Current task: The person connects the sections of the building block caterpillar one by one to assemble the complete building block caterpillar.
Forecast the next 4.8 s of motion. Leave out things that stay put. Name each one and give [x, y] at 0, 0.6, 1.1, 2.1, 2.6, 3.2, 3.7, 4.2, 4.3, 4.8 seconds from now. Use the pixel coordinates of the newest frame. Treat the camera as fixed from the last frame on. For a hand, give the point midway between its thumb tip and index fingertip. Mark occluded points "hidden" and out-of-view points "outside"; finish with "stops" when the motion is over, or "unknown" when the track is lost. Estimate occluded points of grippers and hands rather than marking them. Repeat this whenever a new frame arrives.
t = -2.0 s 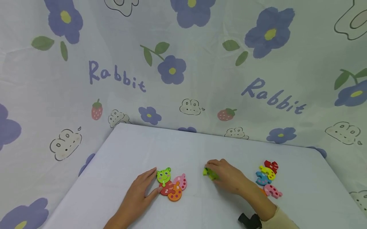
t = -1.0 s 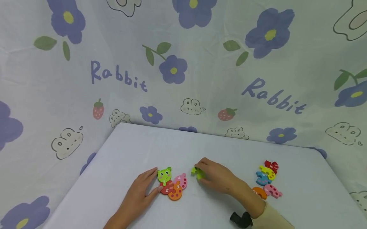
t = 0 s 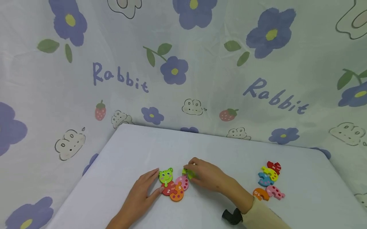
right hand: [183, 177] [182, 180] [187, 177] [219, 173] [232, 177] [249, 182] [256, 183] [261, 183] [263, 183] [272, 180]

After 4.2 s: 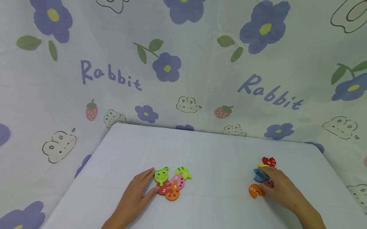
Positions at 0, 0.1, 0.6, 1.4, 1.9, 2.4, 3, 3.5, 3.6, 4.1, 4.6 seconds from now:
blue caterpillar segment: [260, 176] [260, 176] [260, 176] [260, 176] [259, 176] [260, 175] [257, 172] [241, 171] [236, 171] [205, 175] [195, 175]
right hand: [257, 180] [258, 180] [267, 177] [262, 179] [258, 180] [259, 180] [254, 178] [237, 176] [232, 177] [200, 180] [190, 182]

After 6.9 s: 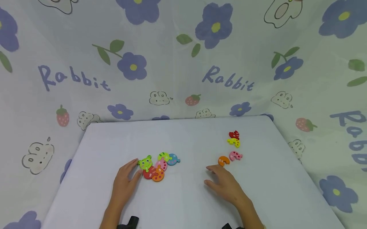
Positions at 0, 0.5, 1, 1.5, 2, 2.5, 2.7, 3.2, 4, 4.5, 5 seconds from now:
red striped caterpillar segment: [234, 135] [234, 135] [234, 135] [234, 135] [236, 134] [231, 135] [232, 134] [221, 136] [190, 152] [180, 159] [179, 162]
right hand: [203, 178] [227, 164] [232, 157] [235, 146] [233, 136] [232, 138] [231, 138] [219, 138] [186, 156] [176, 164] [174, 167]

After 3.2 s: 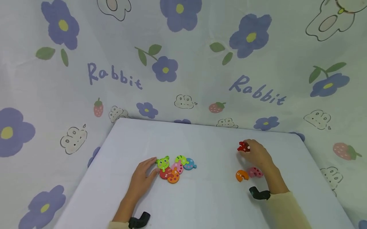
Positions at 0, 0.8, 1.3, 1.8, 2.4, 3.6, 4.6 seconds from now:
red striped caterpillar segment: [244, 147] [209, 158] [199, 163] [196, 166] stops
right hand: [240, 149] [204, 162] [193, 168] [191, 171] [192, 173] [210, 174] [248, 161]

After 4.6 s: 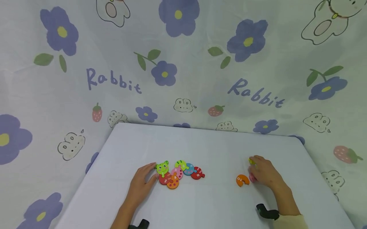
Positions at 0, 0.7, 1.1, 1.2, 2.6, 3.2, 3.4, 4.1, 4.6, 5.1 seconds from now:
yellow dotted caterpillar segment: [252, 162] [247, 164] [246, 165] [246, 165] [241, 167] [228, 169] [226, 170] [211, 173] [209, 179] [209, 182]
right hand: [248, 165] [246, 167] [245, 167] [244, 168] [238, 168] [224, 170] [221, 171] [207, 176] [200, 184] [193, 177]

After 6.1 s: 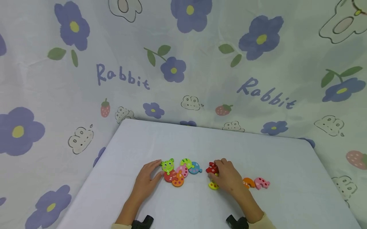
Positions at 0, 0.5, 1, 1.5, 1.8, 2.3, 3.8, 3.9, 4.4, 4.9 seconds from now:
red striped caterpillar segment: [213, 169] [212, 164] [212, 164] [212, 164] [212, 164] [212, 164] [215, 160] [214, 160] [207, 160] [204, 161]
yellow dotted caterpillar segment: [213, 186] [215, 183] [205, 181] [203, 172] stops
right hand: [209, 173] [210, 187] [202, 183] [199, 174] [199, 172] [197, 173] [212, 165] [211, 164] [205, 164] [201, 164]

